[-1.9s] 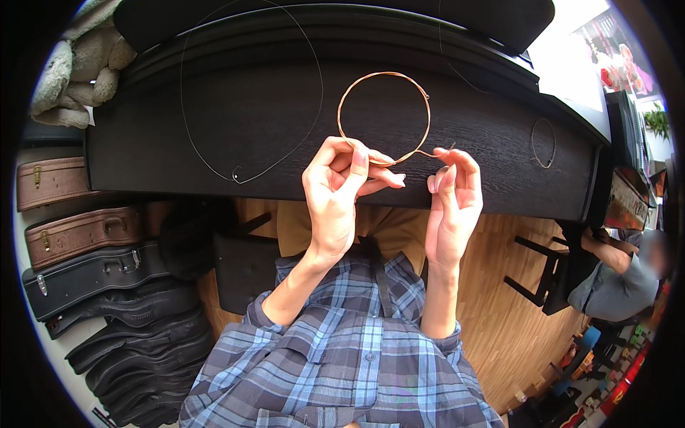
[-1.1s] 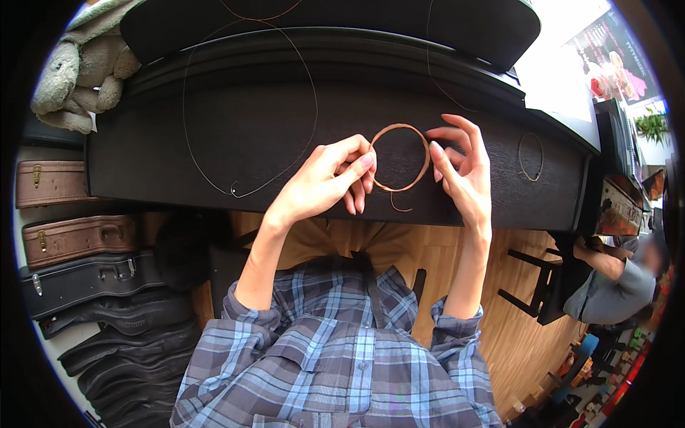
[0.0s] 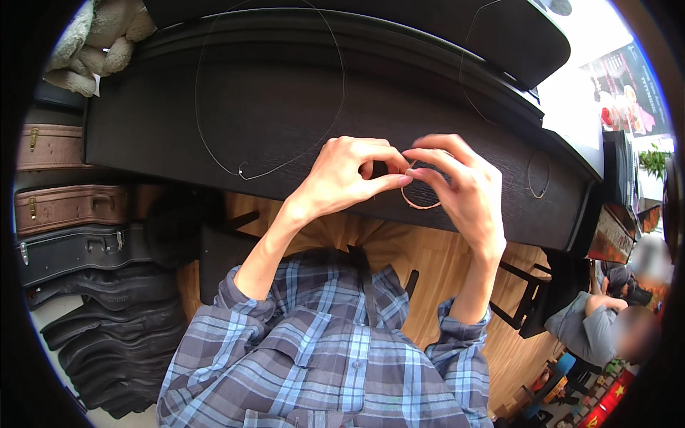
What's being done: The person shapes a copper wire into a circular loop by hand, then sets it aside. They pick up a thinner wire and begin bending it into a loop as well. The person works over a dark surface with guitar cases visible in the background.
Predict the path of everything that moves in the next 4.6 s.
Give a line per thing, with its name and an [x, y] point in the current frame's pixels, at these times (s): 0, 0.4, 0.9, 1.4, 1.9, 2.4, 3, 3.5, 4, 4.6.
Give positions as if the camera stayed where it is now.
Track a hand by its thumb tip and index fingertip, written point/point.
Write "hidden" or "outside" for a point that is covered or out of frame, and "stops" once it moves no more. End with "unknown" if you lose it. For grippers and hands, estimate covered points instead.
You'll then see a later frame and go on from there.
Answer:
copper wire: [424, 184] [416, 201] [410, 198] [404, 198] stops
left hand: [405, 182]/[402, 172] [404, 191]/[401, 175] [397, 179]/[400, 169] [388, 184]/[396, 172] [392, 169]/[400, 156] [397, 182]/[397, 151] [403, 189]/[400, 175] [403, 186]/[401, 179] [402, 186]/[404, 171] [394, 181]/[402, 171]
right hand: [416, 171]/[417, 155] [423, 180]/[428, 175] [423, 171]/[426, 169] [413, 171]/[417, 167] [416, 166]/[421, 165] [422, 169]/[425, 166] [419, 172]/[423, 171] [423, 169]/[428, 166] [421, 173]/[424, 169] [414, 178]/[414, 168]

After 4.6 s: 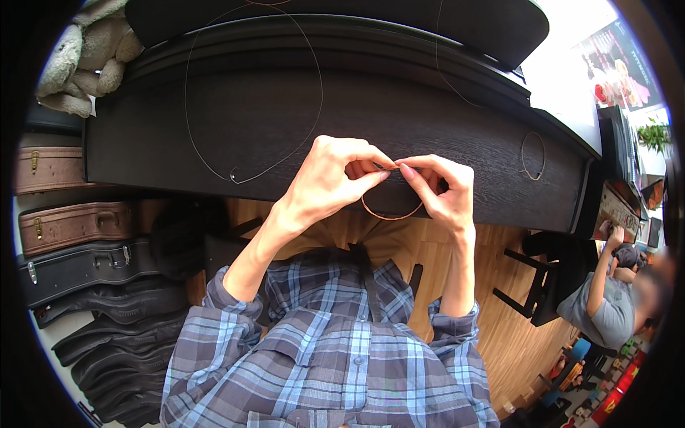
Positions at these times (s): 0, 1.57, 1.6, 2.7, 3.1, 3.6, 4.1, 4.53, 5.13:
copper wire: [392, 192] [391, 206] [391, 206] [382, 195] [369, 190] [381, 201] [378, 196] [378, 199] [390, 214]
left hand: [382, 174]/[390, 163] [383, 197]/[374, 188] [383, 196]/[374, 190] [361, 156]/[370, 148] [373, 149]/[378, 148] [376, 177]/[388, 165] [367, 179]/[381, 169] [363, 182]/[377, 173] [364, 190]/[360, 193]
right hand: [403, 170]/[402, 160] [405, 188]/[403, 179] [405, 188]/[403, 180] [390, 179]/[403, 181] [394, 176]/[398, 168] [399, 177]/[402, 178] [399, 171]/[402, 173] [398, 173]/[396, 171] [394, 182]/[395, 184]

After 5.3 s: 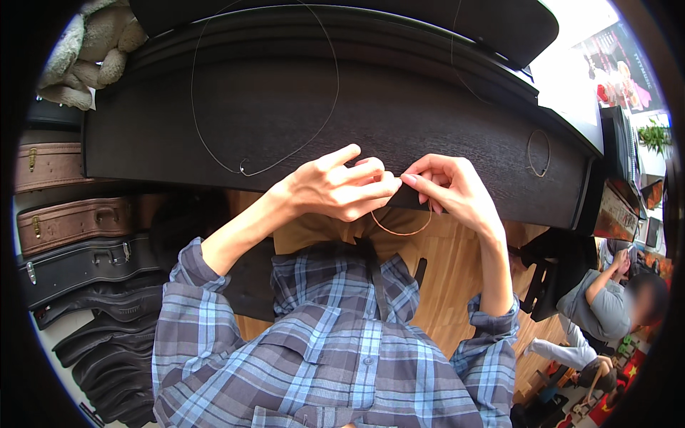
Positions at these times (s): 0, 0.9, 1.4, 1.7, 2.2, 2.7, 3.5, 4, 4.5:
copper wire: [401, 207] [401, 194] [397, 192] [397, 193] [393, 199] [393, 204] [384, 221] [378, 223] [374, 219]
left hand: [370, 184]/[388, 181] [412, 161]/[398, 178] [400, 173]/[398, 168] [391, 167]/[388, 161] [389, 171]/[398, 151] [385, 183]/[384, 181] [383, 204]/[390, 203] [387, 212]/[395, 202] [394, 202]/[397, 192]
right hand: [409, 176]/[407, 180] [414, 176]/[415, 168] [411, 172]/[413, 166] [411, 170]/[413, 168] [414, 171]/[407, 181] [407, 193]/[400, 172] [398, 237]/[400, 189] [395, 235]/[404, 193] [391, 220]/[413, 189]

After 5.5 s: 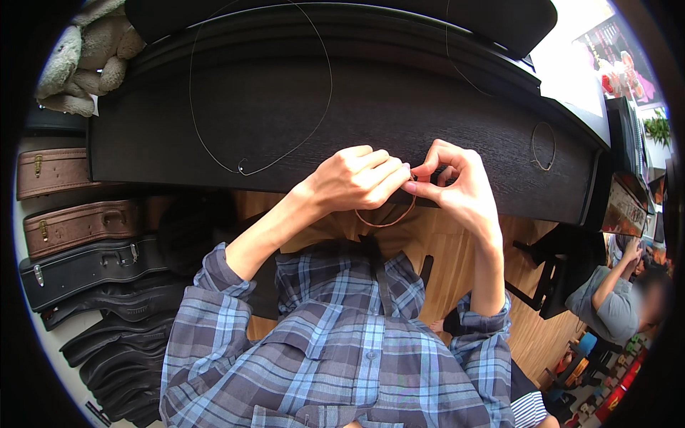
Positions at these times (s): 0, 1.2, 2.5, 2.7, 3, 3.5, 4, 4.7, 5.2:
copper wire: [385, 199] [404, 174] [408, 138] [415, 137] [477, 119] [551, 146] stops
thin silver wire: [261, 87] [261, 87] [261, 87] [261, 87] [261, 87] [261, 87] [259, 82] [257, 77] [340, 31]
left hand: [391, 176]/[395, 167] [404, 148]/[398, 132] [387, 122]/[387, 122] [391, 127]/[390, 123] [382, 116]/[384, 115] [377, 123]/[378, 125] [390, 144]/[387, 138] [214, 122]/[191, 110] [218, 121]/[208, 113]
right hand: [407, 183]/[423, 180] [422, 164]/[431, 143] [424, 155]/[434, 141] [434, 148]/[439, 139] [485, 146]/[487, 136] [552, 165]/[556, 156] [551, 175]/[564, 173] [311, 75]/[315, 64] [408, 55]/[416, 42]

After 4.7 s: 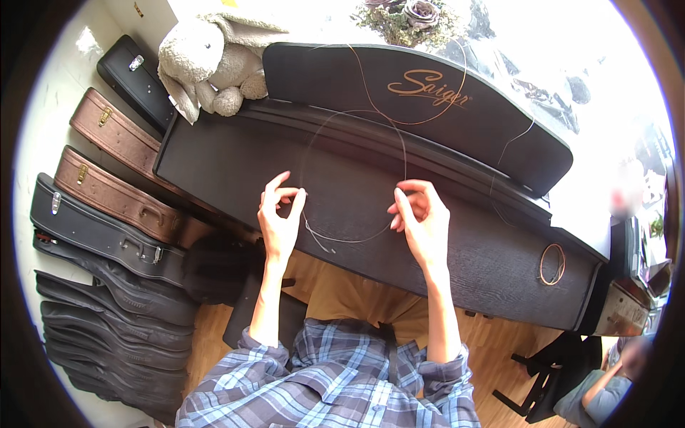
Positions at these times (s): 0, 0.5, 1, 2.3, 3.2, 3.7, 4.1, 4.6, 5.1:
thin silver wire: [353, 177] [431, 174] [499, 239] [486, 226] [423, 226] [411, 218] [435, 221] [466, 237] [466, 244]
left hand: [303, 194]/[287, 175] [311, 197]/[304, 187] [312, 199]/[306, 192] [398, 104]/[435, 112] [412, 225]/[404, 244] [403, 220]/[392, 242] [409, 220]/[407, 235] [444, 237]/[445, 240] [444, 242]/[444, 255]
right hand: [396, 193]/[399, 184] [466, 202]/[473, 193] [565, 259]/[580, 251] [490, 304]/[495, 301] [472, 247]/[477, 235] [460, 238]/[482, 210] [456, 242]/[454, 239] [472, 246]/[477, 246] [463, 248]/[472, 256]

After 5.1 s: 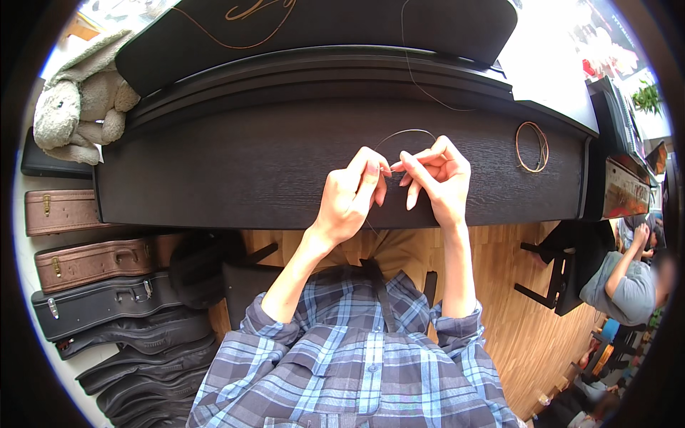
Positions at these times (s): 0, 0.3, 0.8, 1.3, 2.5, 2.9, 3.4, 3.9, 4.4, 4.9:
thin silver wire: [405, 152] [405, 162] [405, 160] [391, 177] [396, 177] [397, 184] [394, 187] [395, 188] [395, 194] [395, 195]
left hand: [374, 159]/[386, 173] [381, 162]/[385, 178] [377, 155]/[383, 164] [365, 160]/[366, 181] [365, 160]/[368, 179] [379, 165]/[375, 188] [379, 166]/[371, 193] [378, 164]/[372, 189] [382, 165]/[378, 183] [381, 166]/[380, 183]
right hand: [405, 158]/[421, 164] [405, 157]/[423, 165] [392, 174]/[410, 178] [387, 193]/[408, 145] [413, 170]/[414, 168] [406, 172]/[410, 161] [395, 174]/[390, 165] [397, 171]/[392, 163] [395, 169]/[398, 168] [399, 175]/[401, 170]

